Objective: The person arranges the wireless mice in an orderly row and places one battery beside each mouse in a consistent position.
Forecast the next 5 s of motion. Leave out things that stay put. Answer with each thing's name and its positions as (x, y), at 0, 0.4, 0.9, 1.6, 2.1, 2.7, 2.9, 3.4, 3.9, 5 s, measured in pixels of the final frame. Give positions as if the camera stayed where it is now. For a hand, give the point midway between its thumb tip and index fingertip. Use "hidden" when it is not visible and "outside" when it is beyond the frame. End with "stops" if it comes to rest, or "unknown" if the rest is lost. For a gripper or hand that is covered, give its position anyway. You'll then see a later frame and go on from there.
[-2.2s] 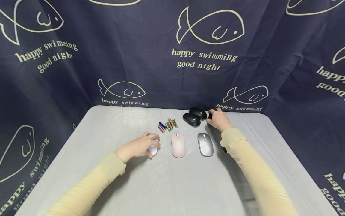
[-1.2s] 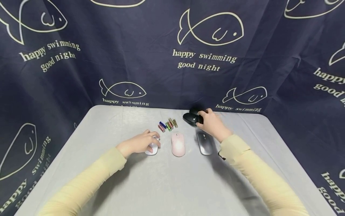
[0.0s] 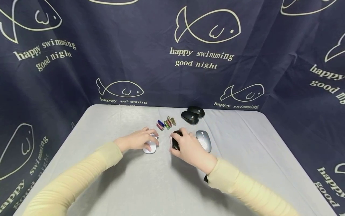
black wireless mouse: (178, 140) (169, 150) (160, 160) (150, 168) (147, 169) stops
right hand: (174, 143) (164, 153) (155, 163) (145, 172) (142, 172) (142, 172) (141, 172) (142, 173) (141, 175) (150, 160)

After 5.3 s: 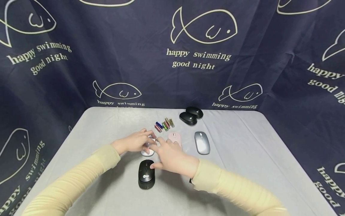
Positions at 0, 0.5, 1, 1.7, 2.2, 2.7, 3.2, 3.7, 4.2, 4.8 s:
right hand: (152, 157) (163, 145) (171, 136) (180, 125) (185, 121) stops

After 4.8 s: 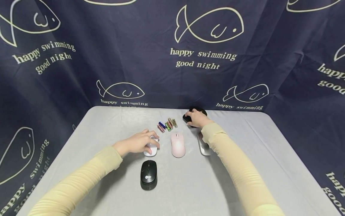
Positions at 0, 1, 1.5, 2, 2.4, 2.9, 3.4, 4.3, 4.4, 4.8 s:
black wireless mouse: (190, 119) (190, 119) (191, 119) (192, 116) (195, 114) (196, 113) (194, 116) (193, 129) (192, 132) (191, 141)
right hand: (190, 120) (189, 120) (191, 119) (191, 116) (194, 113) (196, 111) (194, 114) (194, 127) (194, 129) (192, 138)

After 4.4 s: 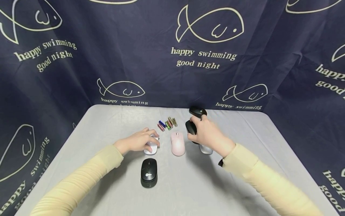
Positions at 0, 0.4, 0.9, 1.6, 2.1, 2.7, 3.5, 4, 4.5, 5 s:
black wireless mouse: (192, 130) (191, 139) (186, 151) (180, 165) (179, 168) (179, 170) stops
right hand: (194, 127) (193, 137) (187, 148) (181, 161) (180, 165) (179, 167) (178, 168) (180, 163) (186, 152) (190, 142)

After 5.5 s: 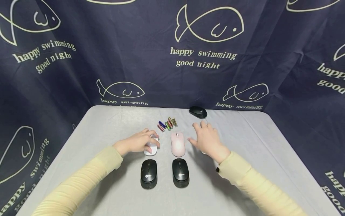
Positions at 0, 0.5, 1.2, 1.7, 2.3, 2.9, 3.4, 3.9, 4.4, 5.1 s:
right hand: (194, 133) (196, 125) (196, 118) (196, 115) (196, 115) (196, 115) (197, 114) (198, 114) stops

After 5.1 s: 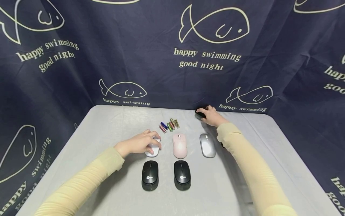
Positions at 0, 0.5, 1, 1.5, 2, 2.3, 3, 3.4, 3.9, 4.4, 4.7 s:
black wireless mouse: (203, 113) (206, 113) (210, 114) (211, 116) (213, 118) (215, 122) (219, 135) (220, 143) (219, 155) (216, 164) (214, 167)
right hand: (203, 115) (205, 114) (209, 114) (210, 115) (212, 117) (214, 122) (217, 135) (218, 142) (216, 153) (214, 161) (212, 164)

